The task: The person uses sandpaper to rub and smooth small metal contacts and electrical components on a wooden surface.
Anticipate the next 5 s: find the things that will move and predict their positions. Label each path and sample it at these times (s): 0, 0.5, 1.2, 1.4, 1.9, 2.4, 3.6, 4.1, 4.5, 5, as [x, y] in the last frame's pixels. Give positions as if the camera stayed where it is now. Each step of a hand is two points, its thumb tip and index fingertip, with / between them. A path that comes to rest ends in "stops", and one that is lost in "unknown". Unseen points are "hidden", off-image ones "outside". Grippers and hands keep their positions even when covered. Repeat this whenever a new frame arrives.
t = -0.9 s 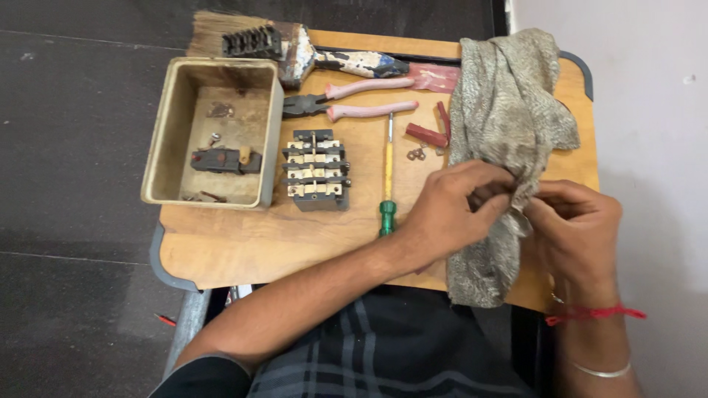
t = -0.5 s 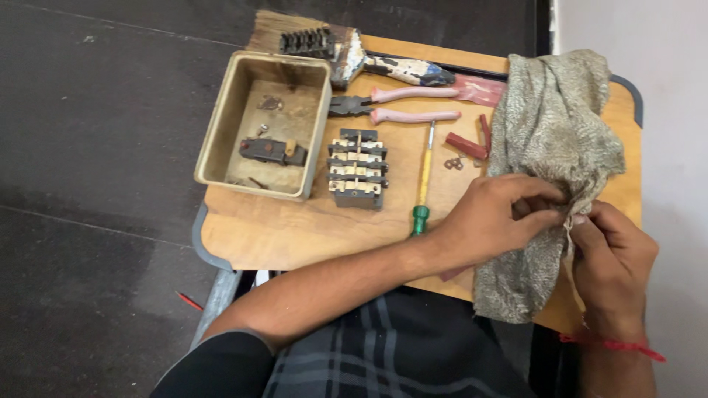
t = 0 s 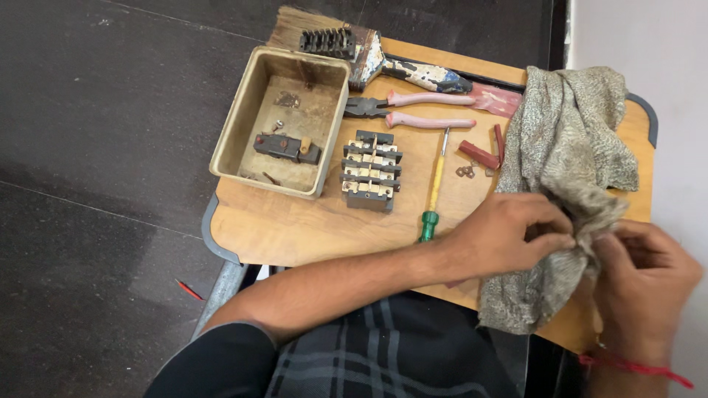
grey patterned cloth: [562, 188] [575, 198] [595, 174] stops
reddish square of sandpaper: [454, 284] [454, 284] [454, 284] [454, 284] [454, 284] [454, 284] [454, 284] [454, 284] [454, 284] [485, 261]
small silver metal contact: hidden hidden [269, 99] [262, 104] [240, 102] [232, 101] hidden hidden hidden hidden
small tarnished metal contact: hidden hidden hidden hidden hidden hidden hidden [505, 216] [516, 212] [527, 212]
left hand: [567, 246]/[567, 233] [357, 139]/[363, 123] [267, 108]/[267, 94] [259, 108]/[259, 94] [238, 109]/[240, 97] [230, 103]/[233, 96] [378, 159]/[391, 138] [461, 240]/[475, 221] [475, 217]/[476, 208] [475, 254]/[477, 230]
right hand: [604, 237]/[608, 235] [650, 224]/[656, 215] [349, 111]/[336, 99] [331, 123]/[314, 111] [292, 117]/[291, 105] [325, 168]/[330, 168] [536, 214]/[528, 207] [513, 227]/[512, 213] [525, 222]/[523, 206] [531, 222]/[530, 203]

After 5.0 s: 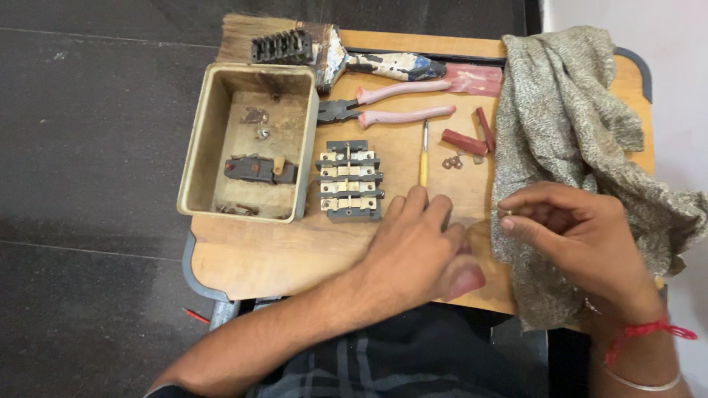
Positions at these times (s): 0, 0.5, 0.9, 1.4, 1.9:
reddish square of sandpaper: [464, 276] [487, 234] [486, 203] [493, 209] [469, 212]
small tarnished metal contact: [503, 213] [512, 202] [517, 203] [495, 207] [472, 211]
left hand: [454, 267]/[453, 241] [479, 224]/[466, 219] [469, 190]/[460, 195] [475, 192]/[494, 187] [471, 166]/[516, 177]
right hand: [509, 224]/[506, 203] [512, 212]/[510, 192] [517, 198]/[529, 198] [513, 200]/[503, 192] [481, 217]/[483, 204]

